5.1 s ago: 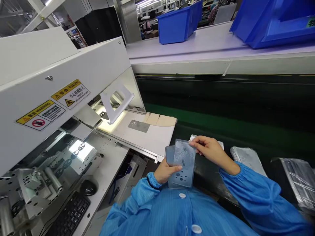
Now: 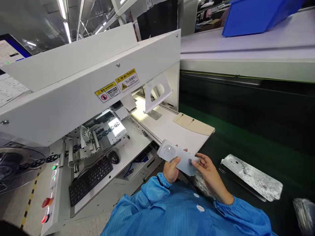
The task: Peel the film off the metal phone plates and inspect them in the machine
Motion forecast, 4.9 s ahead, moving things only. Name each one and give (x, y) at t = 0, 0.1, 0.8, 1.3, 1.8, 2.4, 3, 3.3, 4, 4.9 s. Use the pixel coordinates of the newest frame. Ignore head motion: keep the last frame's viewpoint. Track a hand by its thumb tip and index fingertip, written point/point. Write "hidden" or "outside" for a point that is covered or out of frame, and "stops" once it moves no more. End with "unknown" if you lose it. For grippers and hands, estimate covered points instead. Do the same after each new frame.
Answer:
patterned silver phone plate: (178, 158) (174, 157) (174, 135) (173, 127) (172, 124) stops
silver-white phone plate: hidden hidden (153, 151) (155, 149) (155, 149) (163, 142) (260, 168) (251, 172) (263, 178) (263, 178)
left hand: (180, 157)/(177, 145) (176, 155)/(172, 145) (154, 149)/(159, 149) (156, 148)/(160, 147) (155, 148)/(160, 148) (164, 145)/(169, 143) (211, 178)/(211, 168) (215, 184)/(214, 174) (226, 194)/(221, 185) (229, 201)/(225, 191)
right hand: (191, 159)/(194, 155) (185, 160)/(188, 158) (181, 140)/(182, 134) (165, 139)/(168, 132) (163, 135)/(168, 129) (169, 154)/(173, 144) (258, 185)/(266, 178) (254, 191)/(255, 178) outside outside

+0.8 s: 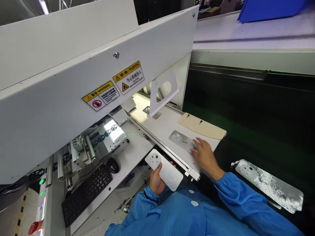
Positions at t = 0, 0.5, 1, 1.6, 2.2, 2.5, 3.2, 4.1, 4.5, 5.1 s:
patterned silver phone plate: (184, 142) (181, 132) (179, 128) stops
silver-white phone plate: (164, 169) (166, 165) (165, 164) (177, 157) (298, 188) (277, 186) (293, 195) stops
left hand: (162, 161)/(167, 160) (164, 160)/(168, 157) (162, 159)/(167, 157) (174, 157)/(178, 152) (238, 201)/(231, 184) (245, 210)/(236, 192) (261, 224)/(247, 206) (264, 232)/(253, 213) (266, 235)/(255, 216) outside/(263, 221)
right hand: (191, 148)/(192, 140) (172, 145)/(174, 136) (170, 141)/(173, 133) (182, 168)/(184, 154) (285, 201)/(295, 193) (274, 204)/(275, 188) outside outside outside outside

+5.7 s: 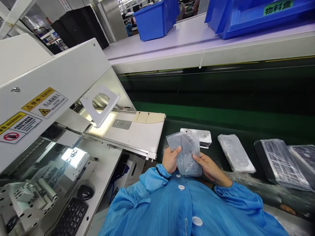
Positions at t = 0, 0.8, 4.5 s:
bunch of metal phone plates: (186, 153) (183, 153) (133, 158)
clear plastic film sleeve: (189, 152) (185, 151) (143, 158)
left hand: (182, 147)/(182, 145) (184, 154)/(185, 151) (146, 163)/(151, 161)
right hand: (193, 155)/(187, 154) (192, 148)/(188, 145) (138, 155)/(137, 153)

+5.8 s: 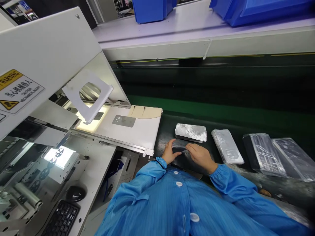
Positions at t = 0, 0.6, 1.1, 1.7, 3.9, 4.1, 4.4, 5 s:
bunch of metal phone plates: (180, 148) (182, 146) (188, 144) (201, 143) (206, 164) (205, 164) (209, 161) (163, 162)
clear plastic film sleeve: (181, 148) (183, 146) (190, 144) (205, 142) hidden (279, 214) hidden hidden
left hand: (180, 154)/(176, 141) (183, 156)/(179, 141) (182, 149)/(183, 146) (189, 152)/(188, 149) (213, 169)/(203, 164) (212, 166)/(202, 158) (214, 162)/(211, 156) (160, 151)/(162, 144)
right hand: (190, 150)/(184, 148) (192, 148)/(186, 147) (187, 144)/(187, 142) (208, 140)/(206, 139) unknown

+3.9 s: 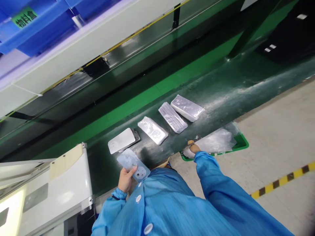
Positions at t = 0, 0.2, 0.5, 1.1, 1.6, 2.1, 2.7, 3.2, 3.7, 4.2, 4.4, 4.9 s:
bunch of metal phone plates: (133, 165) (132, 165) (123, 168) (74, 218) outside outside outside outside outside outside outside outside
patterned silver phone plate: hidden hidden hidden outside outside (18, 213) (16, 211) (10, 215) (13, 213) (5, 217) (6, 216) outside
left hand: (136, 166)/(135, 164) (134, 166)/(131, 160) (121, 170)/(127, 158) (63, 212)/(75, 192) outside/(54, 231) outside/(61, 228) outside/(58, 228) outside/(60, 227) outside/(58, 228) outside/(58, 231) outside/(59, 231) outside/(49, 227)

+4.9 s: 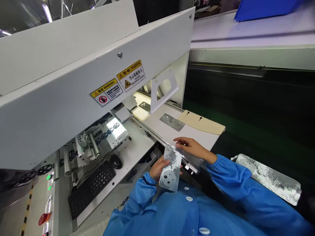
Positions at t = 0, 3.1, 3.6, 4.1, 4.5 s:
bunch of metal phone plates: (171, 168) (181, 189) (186, 186) (183, 181) (182, 179)
pale silver phone plate: hidden (203, 168) (199, 142) (200, 141) (194, 139)
left hand: (170, 162)/(174, 154) (183, 190)/(184, 175) (189, 185)/(188, 171) (186, 180)/(186, 166) (185, 177)/(184, 164)
right hand: (175, 145)/(171, 140) (214, 184)/(209, 171) (208, 154)/(205, 144) (189, 155)/(189, 144) (183, 151)/(186, 141)

